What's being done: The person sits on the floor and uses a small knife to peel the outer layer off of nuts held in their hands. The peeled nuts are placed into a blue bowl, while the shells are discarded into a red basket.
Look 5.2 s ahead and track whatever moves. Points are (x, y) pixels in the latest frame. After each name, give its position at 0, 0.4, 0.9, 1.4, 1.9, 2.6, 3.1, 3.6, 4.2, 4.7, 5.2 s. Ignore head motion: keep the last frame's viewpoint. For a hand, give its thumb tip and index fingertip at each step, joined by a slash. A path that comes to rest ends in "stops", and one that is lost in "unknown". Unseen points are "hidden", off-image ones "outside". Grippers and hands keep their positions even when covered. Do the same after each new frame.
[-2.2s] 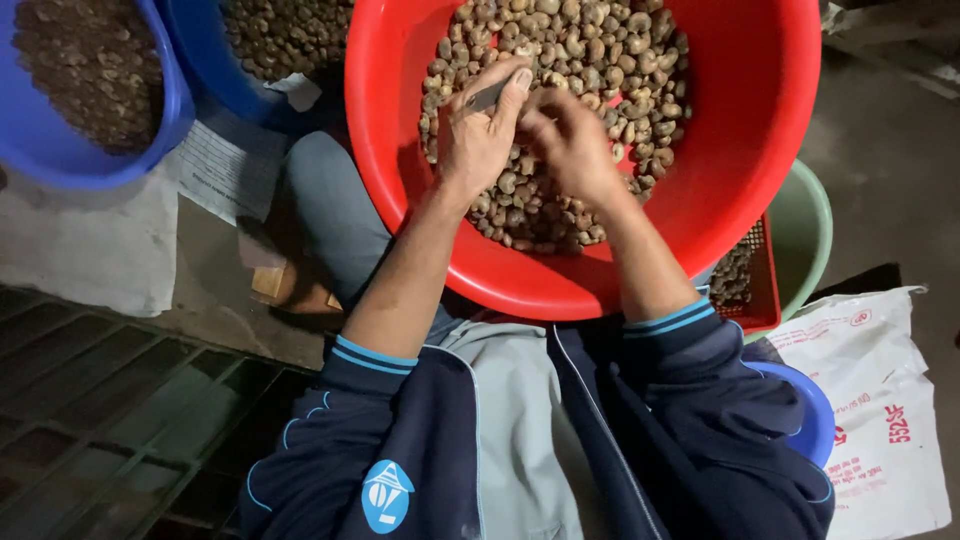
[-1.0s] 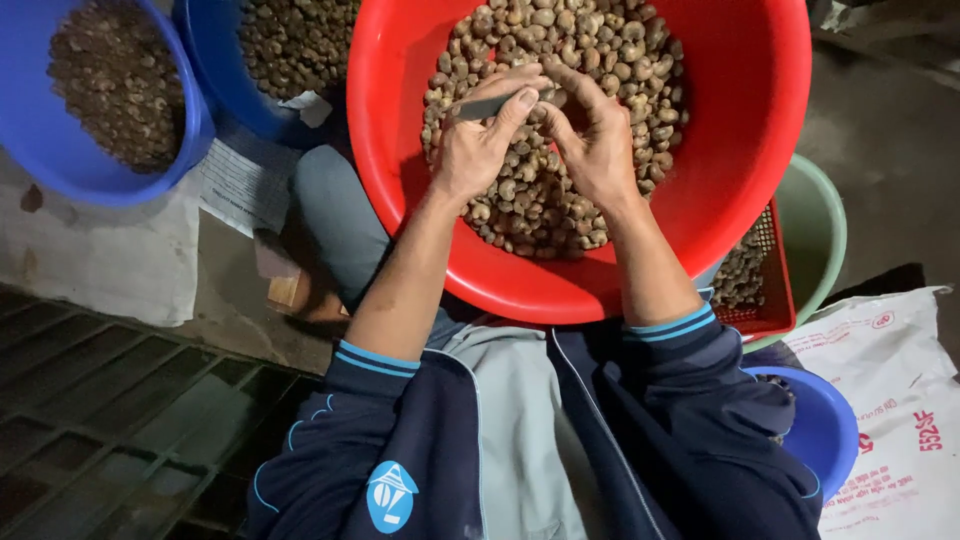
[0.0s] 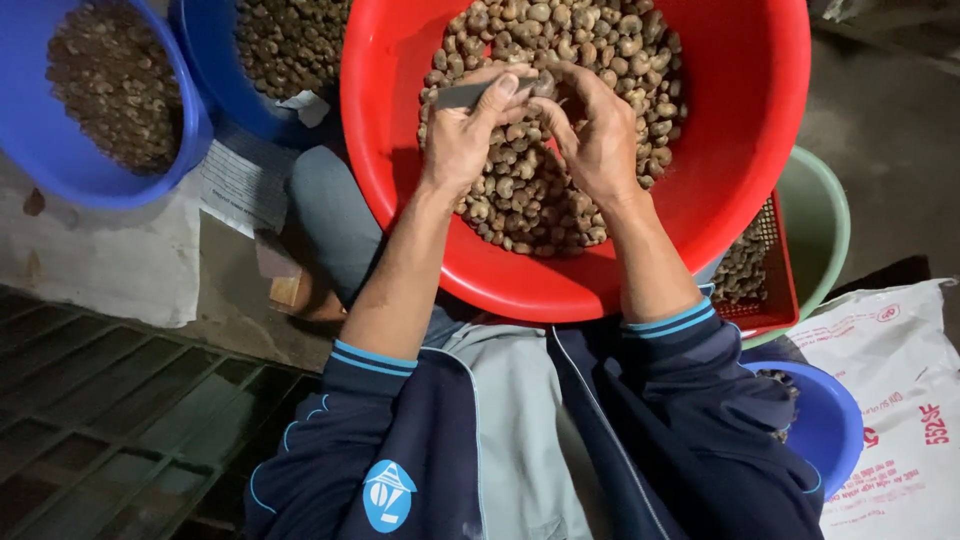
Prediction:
small dark knife blade: (470, 94) (471, 94) (473, 90) (479, 94) (474, 100) (488, 105) (505, 102) (500, 102) (512, 103) (497, 109) (485, 98)
brown cashew nut: (543, 85) (547, 79) (548, 82) (548, 85) (574, 91) hidden hidden hidden hidden hidden hidden
pale cashew nut: hidden hidden hidden hidden hidden hidden hidden hidden (567, 89) (556, 95) (552, 103)
left hand: (513, 87)/(526, 70) (514, 88)/(525, 69) (517, 84)/(529, 65) (520, 85)/(535, 68) (516, 87)/(526, 67) (516, 96)/(521, 75) (522, 98)/(523, 74) (523, 93)/(524, 66) (546, 99)/(559, 73) (537, 106)/(553, 91) (526, 92)/(541, 74)
right hand: (533, 102)/(553, 61) (539, 97)/(553, 61) (544, 102)/(555, 56) (547, 105)/(549, 66) (581, 86)/(559, 66) (786, 261)/(784, 258) (647, 213)/(655, 198) (511, 176)/(510, 145) (570, 101)/(571, 64) (547, 113)/(558, 74) (550, 116)/(556, 85)

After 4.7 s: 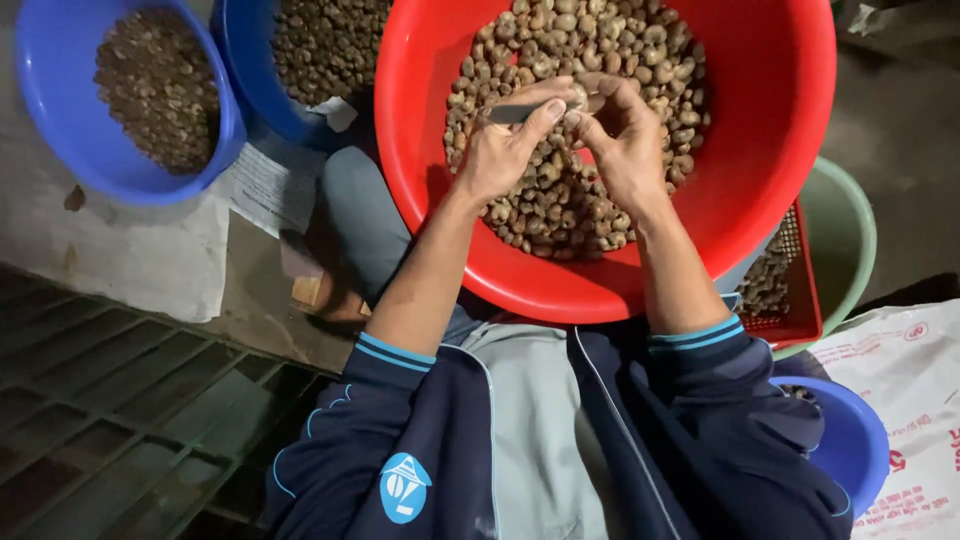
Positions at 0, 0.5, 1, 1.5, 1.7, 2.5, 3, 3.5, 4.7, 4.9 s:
pale cashew nut: (576, 99) (572, 107) (570, 109) (569, 111) (568, 111) (569, 112) (570, 113) (565, 107) (582, 103) (692, 103)
left hand: (557, 109)/(573, 95) (547, 96)/(561, 79) (550, 104)/(566, 90) (554, 111)/(569, 102) (553, 107)/(567, 95) (551, 111)/(564, 97) (552, 112)/(566, 100) (545, 104)/(559, 85) (543, 101)/(554, 80) (538, 102)/(547, 80)
right hand: (567, 117)/(579, 78) (570, 120)/(576, 90) (569, 122)/(574, 90) (561, 125)/(576, 88) (562, 128)/(576, 90) (558, 125)/(579, 90) (560, 125)/(582, 92) (562, 127)/(570, 96) (577, 116)/(577, 81) (677, 115)/(695, 74)

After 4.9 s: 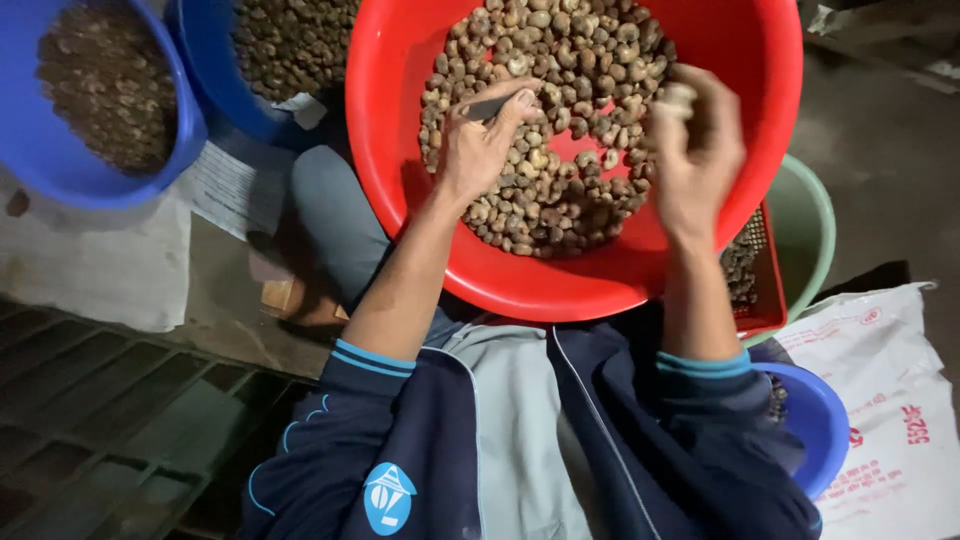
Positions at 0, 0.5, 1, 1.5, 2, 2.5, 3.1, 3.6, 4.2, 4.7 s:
left hand: (524, 98)/(532, 76) (523, 107)/(530, 85) (523, 105)/(529, 83) (521, 103)/(525, 80) (532, 106)/(544, 84) (534, 110)/(546, 91) (536, 115)/(551, 102) (533, 111)/(547, 98) (537, 115)/(553, 103) (540, 118)/(553, 107)
right hand: (662, 112)/(680, 72) (780, 257)/(792, 256) (597, 175)/(585, 139) (529, 156)/(527, 139) (549, 115)/(553, 73) (538, 117)/(554, 74) (553, 133)/(543, 84) (554, 132)/(547, 83) stops

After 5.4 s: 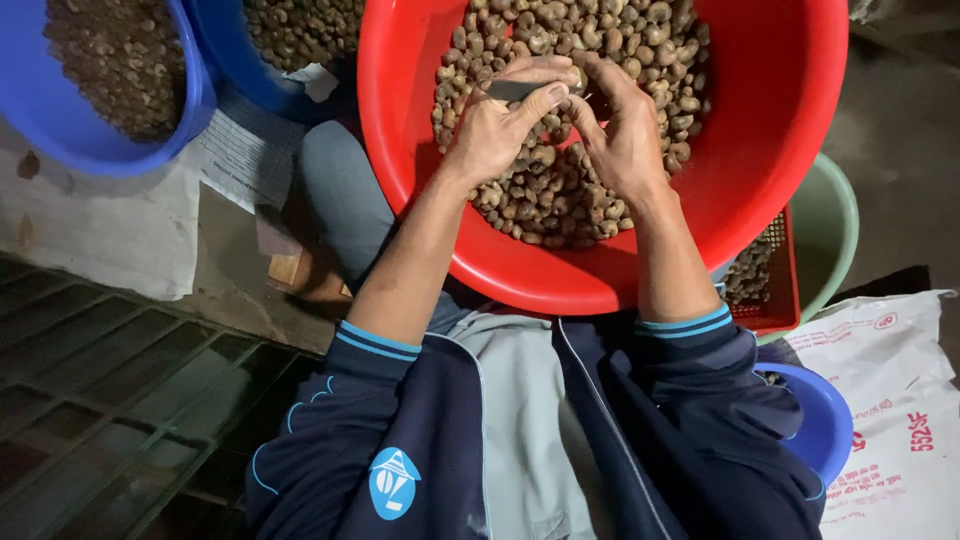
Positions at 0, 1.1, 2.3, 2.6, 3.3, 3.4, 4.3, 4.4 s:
tan cashew nut: (576, 81) (571, 88) (600, 77) hidden hidden hidden hidden hidden
left hand: (563, 94)/(574, 83) (553, 88)/(565, 72) (547, 82)/(559, 61) (536, 78)/(547, 57) (542, 75)/(548, 52) (540, 76)/(545, 54) (540, 79)/(546, 54) (547, 82)/(556, 57)
right hand: (561, 97)/(576, 54) (553, 104)/(574, 68) (613, 73)/(589, 78) (794, 113)/(785, 98) (869, 237)/(873, 224) (853, 180)/(863, 155) (566, 102)/(577, 86) (579, 87)/(592, 73)

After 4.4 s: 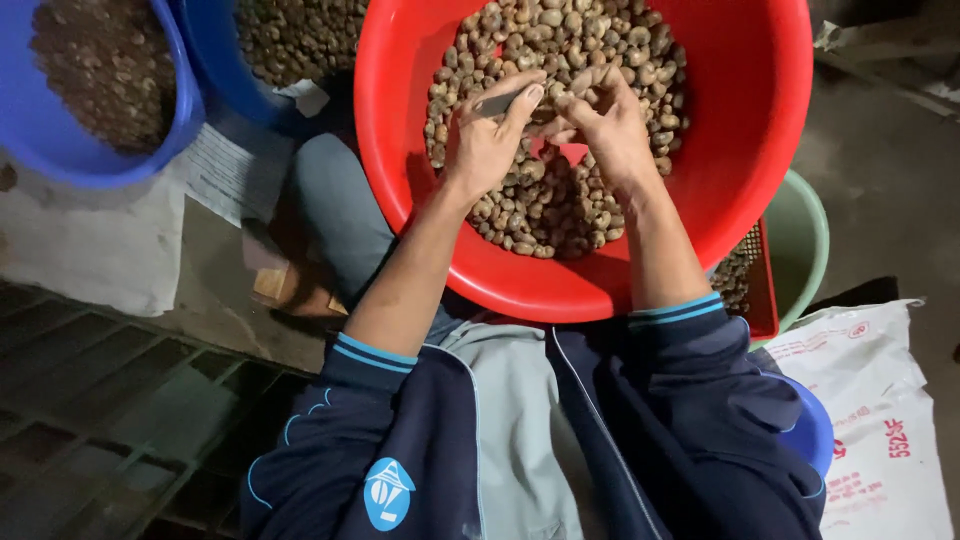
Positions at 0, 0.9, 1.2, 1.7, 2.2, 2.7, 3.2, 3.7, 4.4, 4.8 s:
left hand: (532, 95)/(541, 73) (545, 96)/(558, 77) (544, 93)/(556, 75) (543, 96)/(553, 73) (545, 98)/(560, 78) (536, 89)/(549, 68) stops
right hand: (563, 101)/(575, 87) (567, 98)/(566, 58) (565, 103)/(566, 65) (574, 96)/(562, 64) (577, 92)/(563, 60) (573, 94)/(564, 62) (558, 101)/(564, 61) (552, 108)/(568, 64) (548, 105)/(555, 77) (554, 99)/(564, 77)

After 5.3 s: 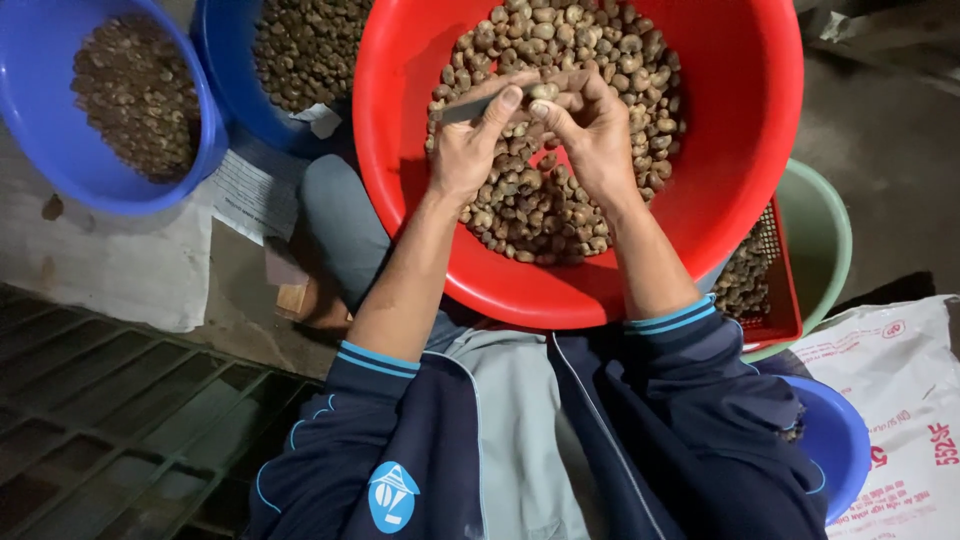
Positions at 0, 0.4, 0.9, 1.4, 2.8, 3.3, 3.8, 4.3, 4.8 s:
small dark knife blade: (471, 110) (476, 116) (467, 107) (476, 108) (465, 108) (476, 113) (462, 101) (464, 106) (452, 104)
mottled cashew nut: (543, 93) (548, 95) (688, 93) hidden hidden hidden hidden hidden hidden
left hand: (513, 101)/(526, 81) (518, 106)/(533, 89) (499, 97)/(506, 76) (513, 95)/(521, 86) (493, 89)/(500, 76) (520, 96)/(528, 86) (502, 88)/(513, 75) (505, 92)/(515, 80) (496, 87)/(508, 75)
right hand: (537, 108)/(546, 82) (537, 108)/(556, 86) (672, 101)/(700, 85) (734, 265)/(751, 277) (513, 131)/(519, 120) (535, 92)/(531, 83) (532, 98)/(524, 82) stops

